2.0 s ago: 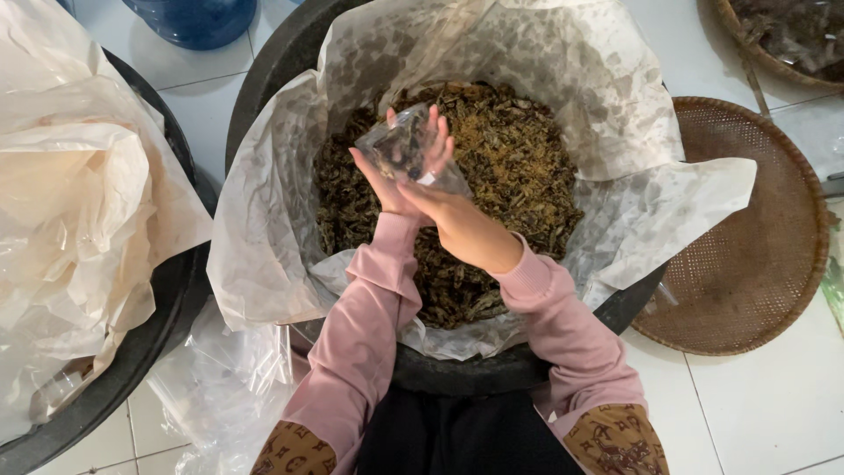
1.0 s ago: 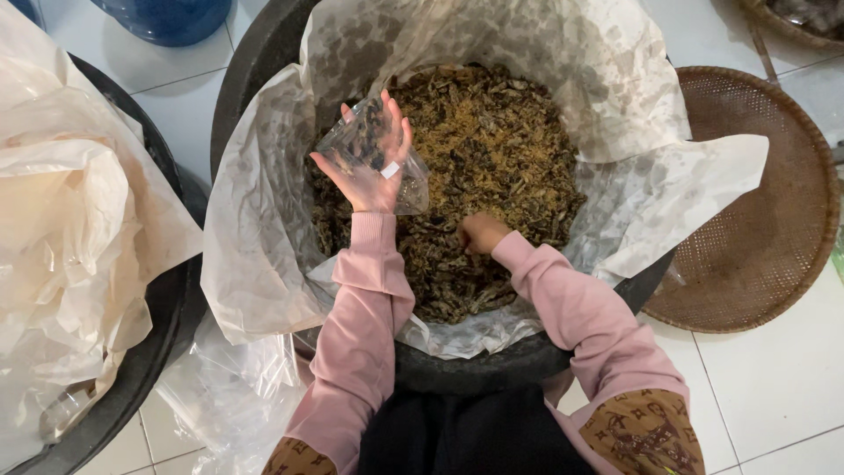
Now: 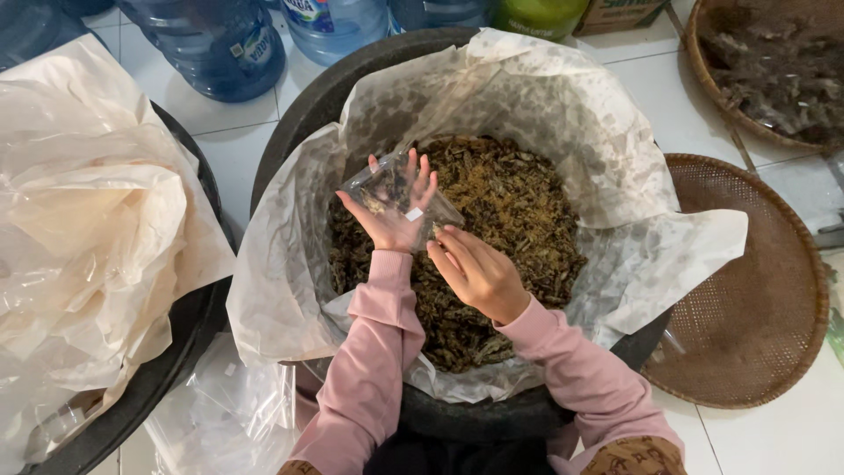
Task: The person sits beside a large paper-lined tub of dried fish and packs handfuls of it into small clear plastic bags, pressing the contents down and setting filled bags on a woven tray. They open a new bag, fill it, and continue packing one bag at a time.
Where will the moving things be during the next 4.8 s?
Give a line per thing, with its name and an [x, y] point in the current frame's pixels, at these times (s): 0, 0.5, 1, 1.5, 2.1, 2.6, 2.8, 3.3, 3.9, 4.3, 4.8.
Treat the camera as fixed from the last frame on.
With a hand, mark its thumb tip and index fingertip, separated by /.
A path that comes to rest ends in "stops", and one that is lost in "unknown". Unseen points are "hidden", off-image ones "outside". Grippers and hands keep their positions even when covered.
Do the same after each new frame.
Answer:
dried fish piece: [437, 231] [417, 206] hidden hidden hidden hidden hidden hidden hidden hidden hidden
dried fish piece: hidden hidden hidden hidden hidden hidden [471, 287] [471, 226] [399, 199] hidden hidden
left hand: [336, 190]/[372, 155] [342, 188]/[380, 150] [348, 187]/[388, 152] [333, 190]/[371, 156] [332, 191]/[369, 161] [333, 190]/[371, 160] [334, 189]/[371, 158] [324, 191]/[361, 157] [333, 187]/[367, 144] [336, 191]/[370, 155] [322, 197]/[356, 162]
right hand: [446, 253]/[436, 241] [441, 226]/[431, 206] [447, 230]/[426, 202] [515, 267]/[507, 267] [463, 320]/[456, 305] [462, 314]/[462, 306] [465, 298]/[468, 286] [476, 240]/[486, 220] [411, 228]/[416, 201] [432, 244]/[435, 206] [450, 227]/[453, 206]

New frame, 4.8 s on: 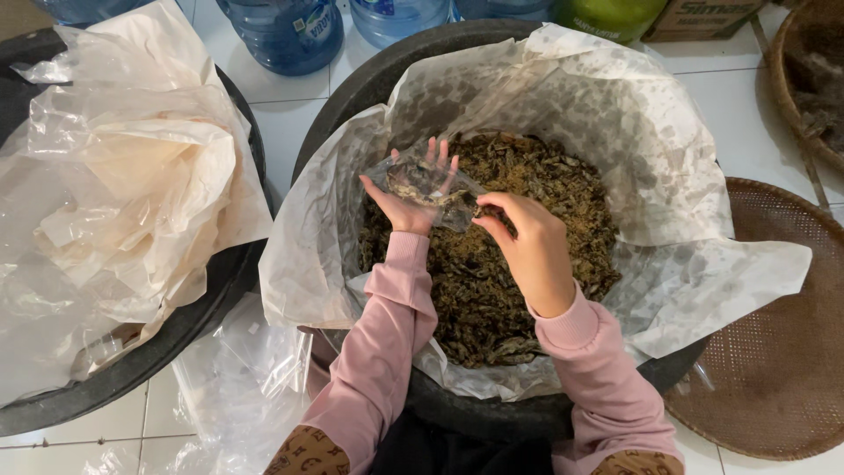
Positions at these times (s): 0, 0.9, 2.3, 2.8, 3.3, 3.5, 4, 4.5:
small clear plastic bag: [425, 186] [441, 177] [435, 194] [426, 195] [426, 193] [426, 192] [424, 190] [433, 188]
dried fish piece: [483, 210] [444, 185] hidden hidden hidden hidden hidden hidden
dried fish piece: hidden hidden hidden hidden hidden hidden [506, 228] [452, 191]
left hand: [359, 174]/[396, 144] [384, 165]/[424, 130] [379, 175]/[443, 152] [374, 177]/[430, 153] [373, 176]/[428, 153] [372, 177]/[426, 152] [366, 178]/[423, 150] [371, 173]/[427, 149]
right hand: [479, 219]/[485, 198] [443, 225]/[441, 199] [529, 238]/[510, 230] [477, 274]/[474, 264] [478, 275]/[481, 267] [478, 271]/[486, 270] [516, 235]/[508, 223] [479, 208]/[470, 194]

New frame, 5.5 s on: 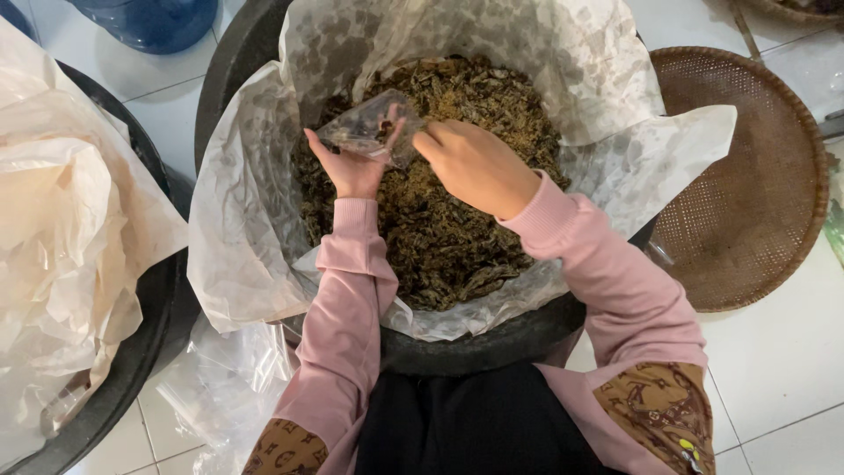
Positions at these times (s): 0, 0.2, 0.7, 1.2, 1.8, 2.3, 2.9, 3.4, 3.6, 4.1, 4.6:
small clear plastic bag: [369, 129] [359, 130] [351, 129] [349, 131] [363, 128] [361, 128] [361, 126] [362, 125] [365, 126] [384, 130] [372, 128]
dried fish piece: hidden hidden hidden [435, 235] [389, 130] [366, 125] hidden hidden hidden hidden hidden
left hand: [305, 132]/[351, 103] [295, 136]/[338, 103] [291, 137]/[337, 102] [292, 140]/[340, 104] [297, 129]/[340, 99] [308, 122]/[356, 103] [304, 118]/[345, 99] [309, 111]/[346, 96] [322, 116]/[358, 99] [320, 117]/[365, 103] [309, 121]/[352, 100]
right hand: [442, 161]/[434, 150] [472, 213]/[469, 217] [463, 284]/[461, 282] [445, 247]/[435, 232] [413, 155]/[403, 134] [393, 139]/[381, 113] [395, 130]/[385, 112] [395, 130]/[393, 116] [395, 137]/[397, 125] [461, 142]/[448, 140] [488, 276]/[489, 272]

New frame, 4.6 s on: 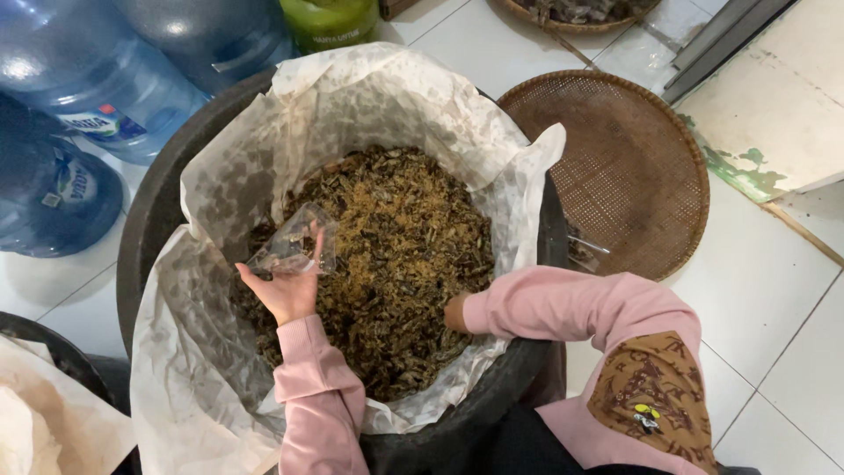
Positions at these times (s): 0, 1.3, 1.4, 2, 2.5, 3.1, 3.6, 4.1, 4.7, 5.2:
small clear plastic bag: [297, 245] [324, 246] [324, 246] [318, 240] [292, 245] [304, 240] [299, 248] [280, 266] [247, 356] [248, 358]
dried fish piece: hidden hidden hidden [352, 255] [309, 238] [309, 236] hidden hidden hidden hidden
left hand: [233, 264]/[270, 228] [260, 244]/[290, 217] [260, 244]/[290, 218] [244, 251]/[270, 216] [244, 257]/[252, 212] [255, 252]/[266, 212] [247, 253]/[267, 215] [221, 273]/[242, 233] [192, 384]/[221, 323] [193, 384]/[214, 335]
right hand: [462, 330]/[461, 325] [465, 313]/[457, 313] [464, 308]/[462, 308] [384, 262]/[378, 250] [337, 253]/[319, 235] [335, 248]/[328, 229] [348, 261]/[321, 259] [372, 212]/[364, 216] [306, 263]/[304, 261] [302, 293]/[290, 296]

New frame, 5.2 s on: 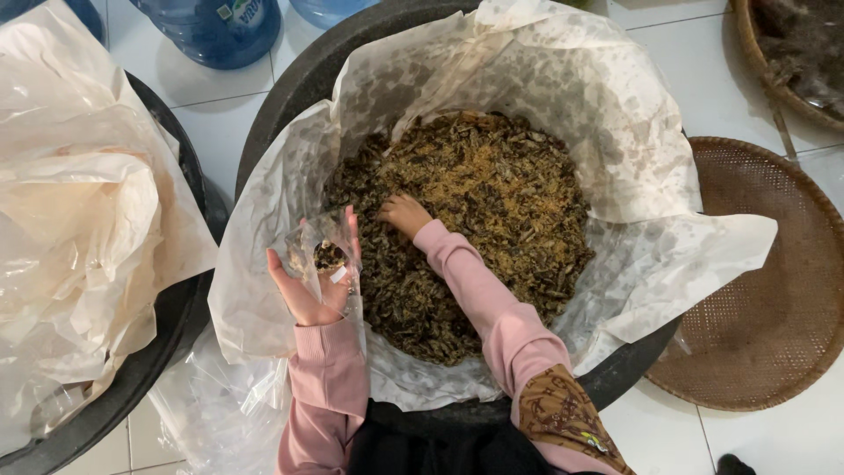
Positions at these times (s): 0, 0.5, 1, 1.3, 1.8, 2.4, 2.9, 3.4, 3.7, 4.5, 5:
small clear plastic bag: [319, 253] [342, 262] [471, 163] [460, 156] [443, 156] [430, 144] [417, 140] [418, 130] [422, 130] [329, 141] [259, 164]
dried fish piece: hidden hidden hidden [642, 192] [484, 147] hidden hidden hidden hidden hidden hidden
left hand: [268, 249]/[303, 217] [268, 238]/[312, 210] [397, 121]/[479, 99] [397, 137]/[459, 108] [369, 140]/[398, 99] [385, 131]/[402, 90] [361, 126]/[405, 96] [365, 122]/[401, 87] [377, 123]/[417, 82] [266, 127]/[306, 100] [178, 163]/[193, 143]
right hand: [381, 218]/[369, 214] [405, 237]/[405, 225] [499, 133]/[517, 100] [624, 199]/[665, 178] [514, 184]/[526, 176] [502, 160]/[529, 168] [459, 182]/[468, 176] [475, 173]/[482, 150] [461, 176]/[463, 159] [463, 178]/[450, 162] [413, 177]/[410, 175]

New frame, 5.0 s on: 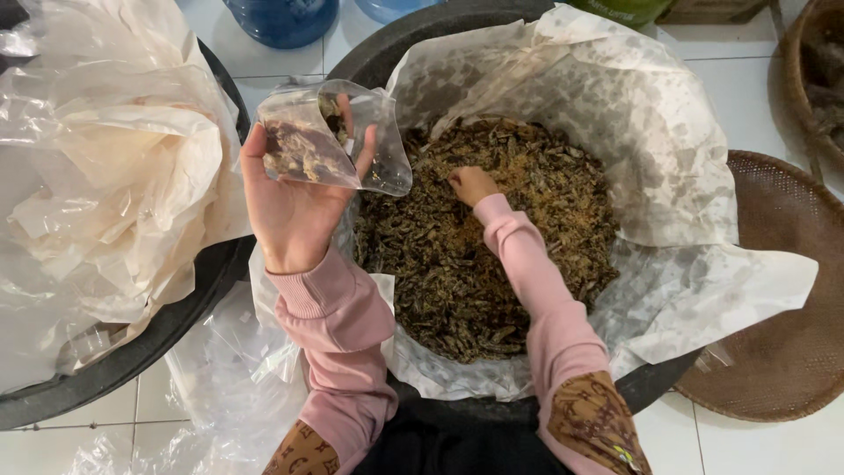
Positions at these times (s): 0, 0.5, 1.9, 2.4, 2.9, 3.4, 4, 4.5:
small clear plastic bag: [330, 136] [351, 143] [433, 147] [495, 137] [462, 170] [409, 165] [398, 158] [400, 159]
dried fish piece: hidden hidden [507, 166] [529, 136] hidden hidden hidden hidden
left hand: [257, 124]/[276, 106] [286, 124]/[319, 93] [373, 123]/[420, 95] [463, 123]/[502, 104] [428, 147]/[459, 138] [367, 143]/[397, 124] [352, 141]/[383, 120] [356, 149]/[386, 129]
right hand: [448, 176]/[445, 173] [412, 153]/[424, 149] [535, 197]/[551, 190] [556, 182]/[573, 167] [538, 205]/[541, 207] [453, 247]/[447, 243] [434, 170]/[428, 158] [437, 165]/[433, 157]

